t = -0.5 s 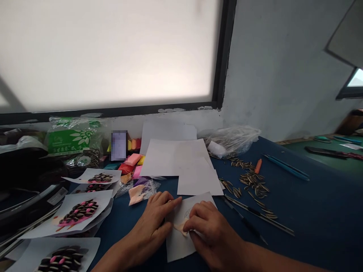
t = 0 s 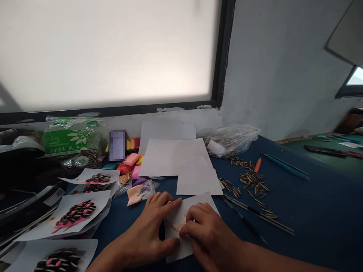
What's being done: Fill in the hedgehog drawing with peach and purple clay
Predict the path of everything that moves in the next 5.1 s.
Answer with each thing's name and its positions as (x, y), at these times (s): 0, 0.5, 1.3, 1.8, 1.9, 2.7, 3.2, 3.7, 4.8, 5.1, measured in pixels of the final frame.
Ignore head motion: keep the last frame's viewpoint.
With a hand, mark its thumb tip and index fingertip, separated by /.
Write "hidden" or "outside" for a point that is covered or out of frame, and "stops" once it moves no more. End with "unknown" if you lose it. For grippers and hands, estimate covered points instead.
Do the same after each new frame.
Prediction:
left hand: (171, 239)/(183, 214) (171, 235)/(184, 210) (177, 194)/(179, 194) (197, 185)/(199, 201) (197, 186)/(197, 206) (178, 186)/(183, 187) (182, 198)/(183, 194) (180, 238)/(184, 204) (176, 246)/(182, 208) (176, 247)/(182, 208)
right hand: (193, 243)/(180, 240) (200, 239)/(185, 235) (188, 216)/(188, 223) (189, 195)/(191, 201) (188, 195)/(192, 199) (201, 222)/(188, 225) (201, 224)/(187, 223) (199, 231)/(185, 228) (195, 230)/(184, 226) (194, 232)/(183, 226)

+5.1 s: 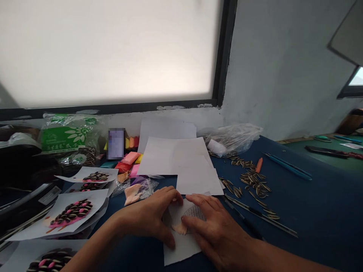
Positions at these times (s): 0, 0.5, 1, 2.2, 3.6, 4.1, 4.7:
right hand: (194, 233)/(182, 227) (186, 226)/(175, 227) (186, 236)/(176, 236) (196, 228)/(179, 226) (197, 245)/(179, 232) (195, 245)/(179, 230) (195, 242)/(181, 227)

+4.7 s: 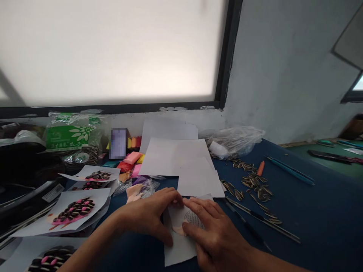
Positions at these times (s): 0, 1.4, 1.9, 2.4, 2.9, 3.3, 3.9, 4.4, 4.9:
right hand: (196, 243)/(182, 228) (198, 234)/(185, 225) (190, 261)/(180, 230) (188, 270)/(178, 229) (193, 258)/(185, 224) (191, 262)/(180, 231) (191, 259)/(183, 227) (191, 255)/(184, 225) (190, 258)/(182, 223)

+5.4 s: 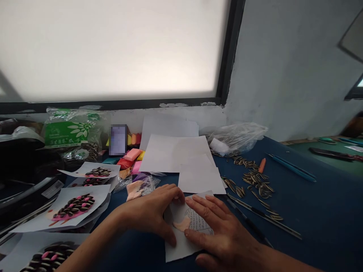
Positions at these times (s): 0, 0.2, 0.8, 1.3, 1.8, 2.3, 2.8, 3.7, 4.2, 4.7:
right hand: (194, 258)/(184, 232) (192, 259)/(182, 235) (195, 246)/(190, 225) (195, 246)/(189, 221) (201, 228)/(188, 213) (195, 233)/(182, 224) (201, 227)/(186, 215) (204, 232)/(185, 218) (204, 238)/(194, 243) (202, 240)/(184, 235)

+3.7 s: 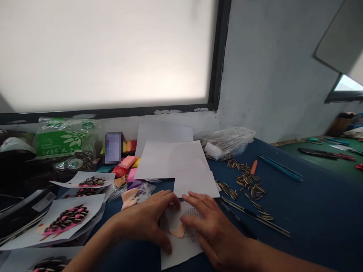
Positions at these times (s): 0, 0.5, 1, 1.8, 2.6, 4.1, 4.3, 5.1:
left hand: (171, 252)/(178, 212) (171, 249)/(179, 211) (169, 246)/(179, 210) (175, 192)/(178, 195) (175, 206)/(180, 205) (172, 212)/(177, 211) stops
right hand: (199, 236)/(181, 223) (199, 242)/(189, 247) (197, 244)/(179, 239) (200, 225)/(184, 223) (200, 217)/(188, 217) (192, 222)/(185, 225) (194, 219)/(185, 225) (191, 219)/(184, 221)

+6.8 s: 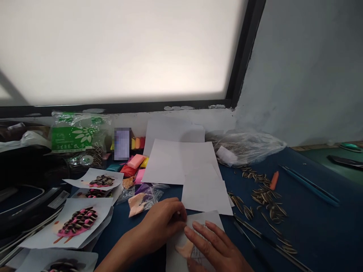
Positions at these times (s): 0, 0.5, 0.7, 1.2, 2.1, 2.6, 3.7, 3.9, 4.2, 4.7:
left hand: (180, 222)/(184, 223) (180, 221)/(184, 223) (179, 222)/(184, 223) (181, 223)/(184, 224) (180, 223)/(184, 223) (183, 224)/(185, 222) (183, 224)/(182, 224) (180, 226)/(183, 223) (176, 230)/(181, 221) (176, 228)/(182, 222)
right hand: (192, 258)/(185, 255) (190, 254)/(183, 250) (191, 255)/(183, 251) (193, 254)/(187, 250) (195, 271)/(191, 239) (205, 255)/(192, 242) (190, 256)/(181, 240) (191, 246)/(181, 238) (183, 263)/(179, 244) (179, 269)/(174, 242)

